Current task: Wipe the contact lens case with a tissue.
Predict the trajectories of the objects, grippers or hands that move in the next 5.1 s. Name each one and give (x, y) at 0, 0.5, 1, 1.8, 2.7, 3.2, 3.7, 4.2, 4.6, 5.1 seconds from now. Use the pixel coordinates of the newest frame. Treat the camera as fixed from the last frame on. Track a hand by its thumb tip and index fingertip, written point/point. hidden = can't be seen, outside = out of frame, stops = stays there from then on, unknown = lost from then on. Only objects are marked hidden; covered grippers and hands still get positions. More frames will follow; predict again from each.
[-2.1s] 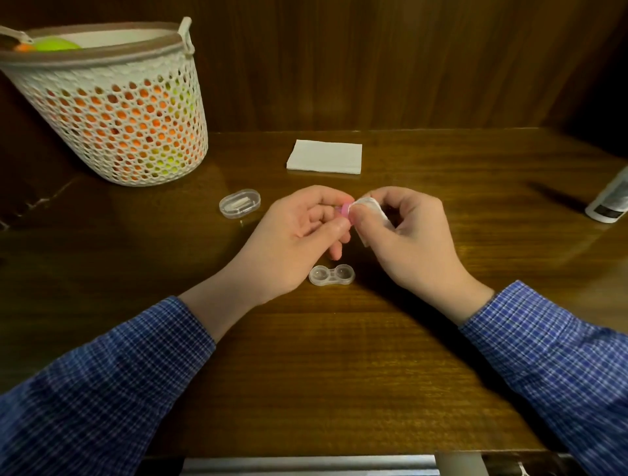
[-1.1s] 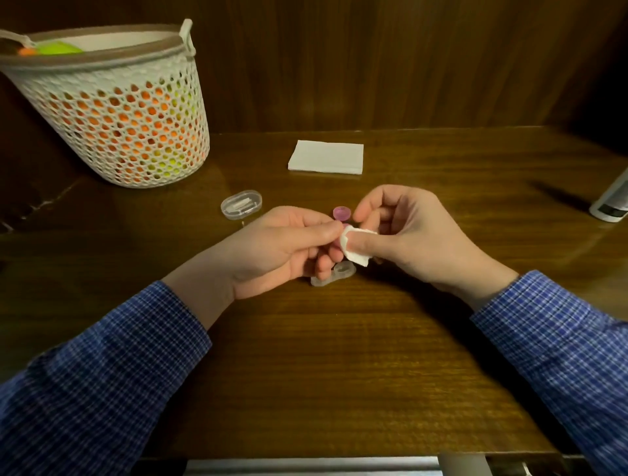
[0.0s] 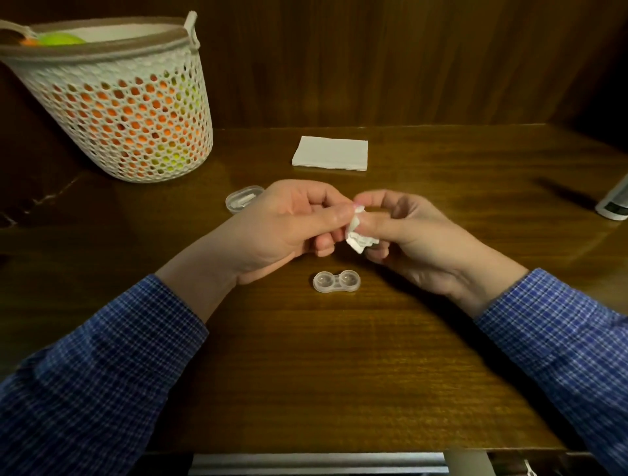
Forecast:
pink lens case cap: (355, 208) (356, 206) (318, 234) (308, 218) hidden hidden hidden hidden hidden hidden
pink lens case cap: (349, 208) (349, 208) (349, 208) (349, 208) (348, 209) (355, 213) (367, 206) (364, 212) (363, 210) (372, 215)
crumpled white tissue: (359, 233) (369, 219) (385, 202) (385, 206) (412, 187) (380, 208) (386, 207) (389, 216) (389, 212) (392, 209)
left hand: (346, 218)/(359, 224) (348, 214)/(362, 224) (319, 248)/(326, 233) (314, 222)/(317, 203) (357, 206)/(349, 200) (361, 228)/(368, 207) (365, 227)/(371, 196) (362, 233)/(369, 205) (359, 223)/(374, 211) (361, 212)/(378, 223)
right hand: (352, 222)/(346, 206) (352, 216)/(367, 180) (375, 194)/(369, 192) (370, 201)/(370, 199) (398, 183)/(401, 183) (373, 199)/(366, 195) (368, 203)/(370, 223) (363, 208)/(367, 217) (368, 206)/(374, 203) (370, 203)/(366, 204)

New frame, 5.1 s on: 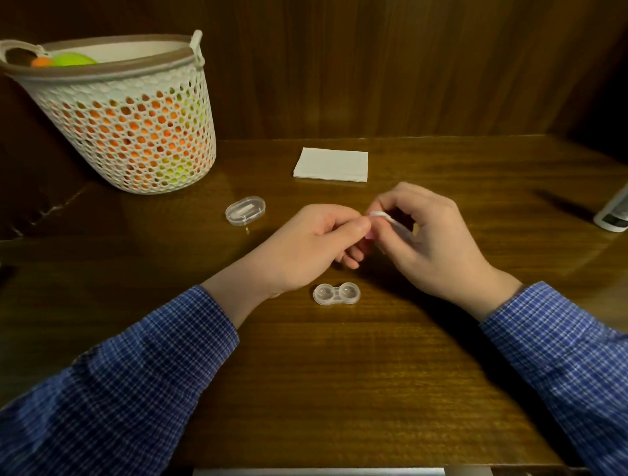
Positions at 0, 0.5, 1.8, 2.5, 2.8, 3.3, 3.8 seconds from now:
pink lens case cap: (371, 231) (365, 224) (365, 218) (366, 216) (362, 219) (360, 212) (362, 218)
crumpled white tissue: (391, 223) (386, 230) (392, 223) (391, 221) (387, 212) (384, 234) (379, 241)
left hand: (361, 226)/(377, 236) (361, 235)/(370, 224) (358, 226)/(375, 227) (361, 229)/(375, 219) (356, 228)/(373, 218) (358, 231)/(367, 207) (359, 235)/(372, 218)
right hand: (369, 216)/(365, 218) (365, 217)/(369, 232) (370, 214)/(372, 216) (370, 211)/(371, 215) (369, 206)/(376, 207) (370, 224)/(369, 224) (363, 225)/(362, 224)

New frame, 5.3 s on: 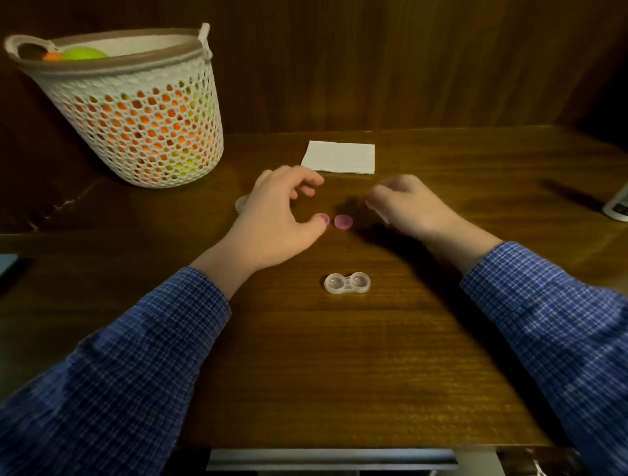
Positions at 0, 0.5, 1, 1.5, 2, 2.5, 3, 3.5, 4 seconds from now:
crumpled white tissue: hidden (367, 259) (350, 247) (347, 248) (353, 257) (362, 244) (369, 239) (348, 247) (354, 253)
clear double-well contact lens case: (347, 283) (346, 279) (341, 266) (340, 262) (338, 262) (351, 263) (350, 259) (342, 262) (343, 262)
left hand: (325, 216)/(327, 177) (350, 291)/(353, 238) (360, 272)/(343, 219) (358, 270)/(333, 223) (358, 268)/(334, 228) (353, 270)/(337, 228) (361, 267)/(338, 226) (363, 266)/(336, 221) (361, 268)/(338, 229)
right hand: (366, 191)/(360, 207) (358, 241)/(348, 238) (345, 244)/(345, 234) (351, 253)/(349, 249) (350, 261)/(347, 259) (361, 243)/(350, 244) (365, 235)/(358, 236) (346, 246)/(344, 246) (354, 258)/(351, 256)

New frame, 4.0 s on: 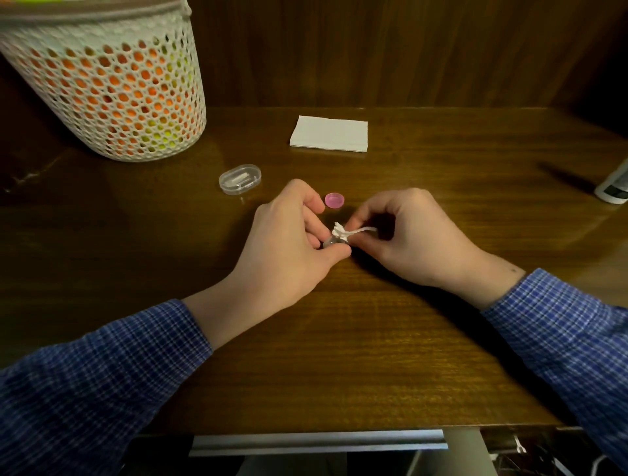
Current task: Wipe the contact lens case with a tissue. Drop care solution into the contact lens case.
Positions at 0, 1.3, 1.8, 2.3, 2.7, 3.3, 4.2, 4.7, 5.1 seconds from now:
crumpled white tissue: (346, 232) (360, 229) (362, 234) (378, 233) (338, 155) (290, 138) stops
clear double-well contact lens case: (335, 241) (341, 239) (337, 243) (335, 240) (341, 239) (348, 239) (417, 245) (371, 244) (323, 256)
white care solution bottle: (615, 184) (615, 184) (615, 184) (615, 184) (615, 184) (615, 184) outside (506, 175) (402, 192)
left hand: (353, 247)/(329, 206) (340, 246)/(332, 203) (341, 246)/(334, 194) (361, 248)/(340, 194) (353, 243)/(348, 200) (360, 238)/(356, 197) (415, 248)/(423, 209) (371, 244)/(380, 206) (327, 255)/(335, 213)
right hand: (346, 237)/(343, 235) (353, 227)/(345, 227) (356, 231)/(350, 236) (379, 232)/(374, 228) (341, 153)/(342, 149) (375, 145)/(373, 144) (611, 171)/outside (481, 182)/(506, 149) (370, 195)/(383, 175)

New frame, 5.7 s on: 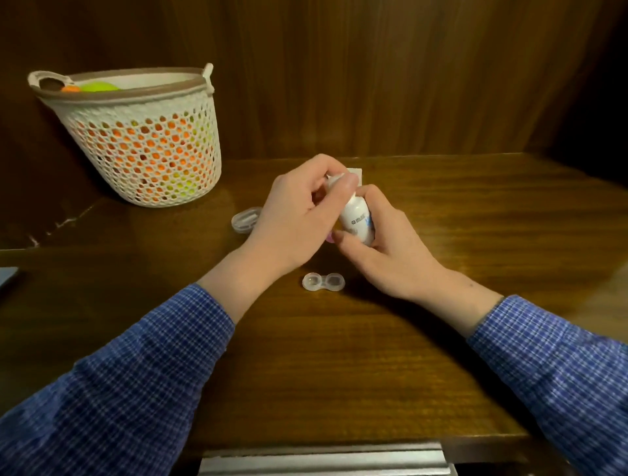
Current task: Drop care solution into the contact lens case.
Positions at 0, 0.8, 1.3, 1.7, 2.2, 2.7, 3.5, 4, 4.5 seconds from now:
clear double-well contact lens case: (323, 282) (323, 282) (323, 282) (323, 282) (323, 282) (323, 282) (342, 276) stops
white care solution bottle: (354, 214) (364, 226) (359, 225) (386, 198) (375, 193) (376, 229) (364, 226) stops
left hand: (346, 175)/(350, 179) (339, 182)/(354, 206) (321, 170)/(343, 201) (337, 176)/(351, 181) (370, 208)/(362, 209) (318, 297)/(329, 256) (343, 285)/(341, 238) stops
right hand: (327, 231)/(335, 201) (334, 242)/(350, 230) (335, 246)/(346, 235) (389, 191)/(357, 186) (395, 186)/(355, 194) (370, 207)/(354, 229) (350, 210)/(349, 221) (346, 220)/(347, 225) (348, 221)/(349, 228)

